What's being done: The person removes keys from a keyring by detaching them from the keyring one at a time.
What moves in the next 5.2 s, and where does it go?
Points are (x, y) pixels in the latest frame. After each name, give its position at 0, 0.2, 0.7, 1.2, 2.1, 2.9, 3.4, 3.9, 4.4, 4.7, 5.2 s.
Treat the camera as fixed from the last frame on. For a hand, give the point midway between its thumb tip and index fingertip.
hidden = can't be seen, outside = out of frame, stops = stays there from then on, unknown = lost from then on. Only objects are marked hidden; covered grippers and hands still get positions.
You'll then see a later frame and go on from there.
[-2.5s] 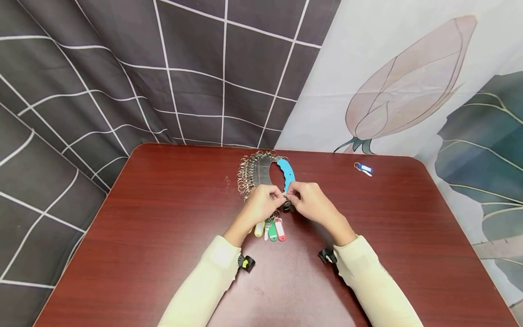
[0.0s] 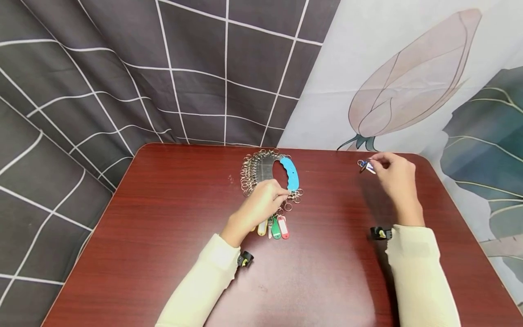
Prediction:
key with black tag: (364, 168) (377, 165) (389, 168) (385, 172) hidden (375, 169) stops
key with red tag: (284, 228) (284, 228) (284, 228) (284, 228) (284, 228) (284, 228) (287, 230) (291, 226) (292, 214) (296, 212) (296, 209)
left hand: (292, 195) (286, 191) (256, 196) (239, 200) (248, 201) (265, 205) (271, 211) (276, 213) (285, 207) (288, 205) (287, 203)
right hand: (377, 159) (391, 156) (403, 159) (396, 164) (358, 169) (290, 212) (288, 216) (292, 210) (292, 201) stops

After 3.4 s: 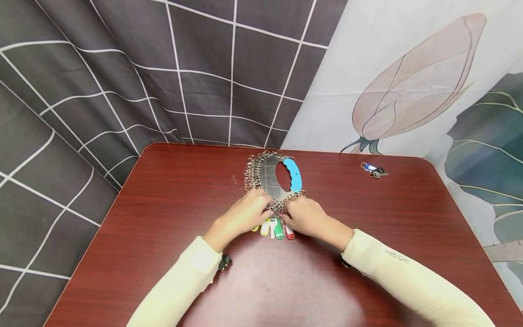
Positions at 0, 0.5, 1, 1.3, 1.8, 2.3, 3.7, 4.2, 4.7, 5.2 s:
key with red tag: (289, 231) (294, 226) (295, 215) (299, 213) (299, 210) (297, 210) (292, 208) stops
left hand: (274, 211) (279, 213) (288, 208) (291, 206) (290, 204) stops
right hand: (291, 217) (295, 211) (295, 202) (295, 200) stops

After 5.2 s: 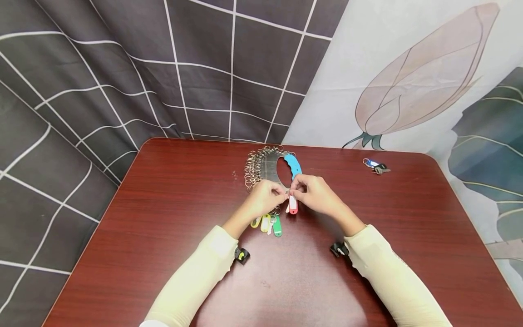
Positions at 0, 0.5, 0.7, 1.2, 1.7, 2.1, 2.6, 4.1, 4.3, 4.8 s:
key with red tag: (293, 205) (293, 204) (292, 204) (293, 205) (297, 199) (313, 181) (351, 170) (392, 183) (387, 184) (387, 182)
left hand: (290, 198) (290, 200) (289, 198) (288, 200) (291, 207) (292, 213) (293, 214) (268, 211) (266, 215) (267, 217)
right hand: (295, 193) (296, 192) (295, 192) (296, 192) (300, 187) (321, 176) (360, 162) (397, 173) (389, 174) (365, 171)

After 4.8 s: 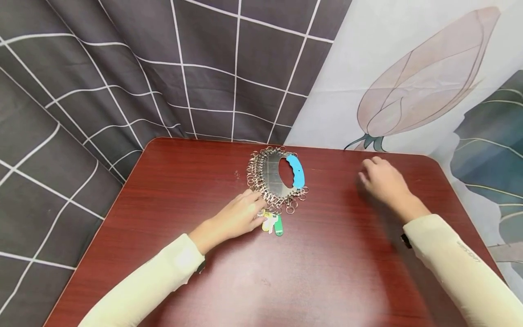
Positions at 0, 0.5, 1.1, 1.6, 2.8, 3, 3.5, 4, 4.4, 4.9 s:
key with green tag: (279, 227) (279, 227) (279, 229) (288, 226) (290, 213) (291, 210) stops
left hand: (268, 216) (270, 211) (269, 208) (273, 210) (287, 206) (289, 203) (288, 202) (287, 204) (288, 208) (286, 200)
right hand: (366, 172) (297, 202) (285, 216) (294, 212) (290, 201) (291, 199) (292, 197) (294, 198) (294, 197) (291, 195)

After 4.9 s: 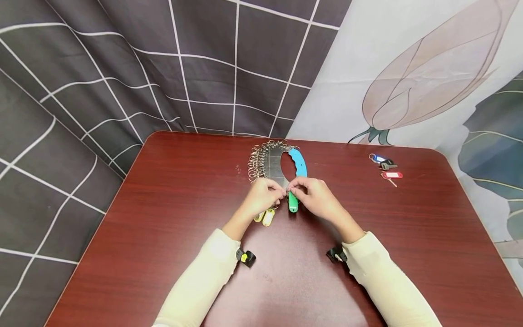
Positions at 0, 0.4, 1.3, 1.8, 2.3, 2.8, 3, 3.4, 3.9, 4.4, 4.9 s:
key with green tag: (293, 203) (294, 203) (292, 204) (292, 201) (292, 202) (292, 203) (292, 200) (291, 201) (292, 199) (291, 201) (299, 187)
right hand: (293, 190) (293, 191) (291, 191) (293, 188) (295, 189) (295, 189) (295, 188) (293, 187) (295, 187) (293, 186) (308, 175)

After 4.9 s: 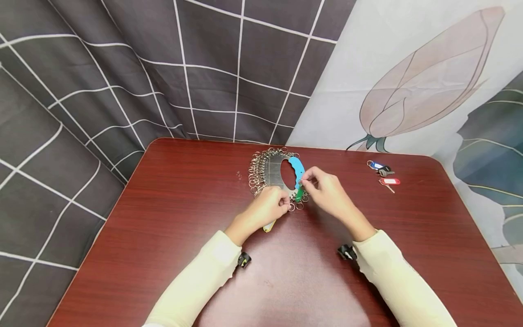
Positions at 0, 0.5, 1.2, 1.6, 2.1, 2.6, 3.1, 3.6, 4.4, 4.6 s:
key with green tag: (300, 193) (344, 176) (389, 177) (406, 185) hidden hidden hidden (401, 192) stops
left hand: (291, 208) (291, 215) (293, 219) (296, 213) (260, 207) (261, 212) (271, 215) (275, 216) (281, 213) (284, 212)
right hand: (308, 181) (357, 166) (405, 168) (422, 176) (416, 183) (393, 187) (372, 184) (323, 187) (288, 213) (286, 211)

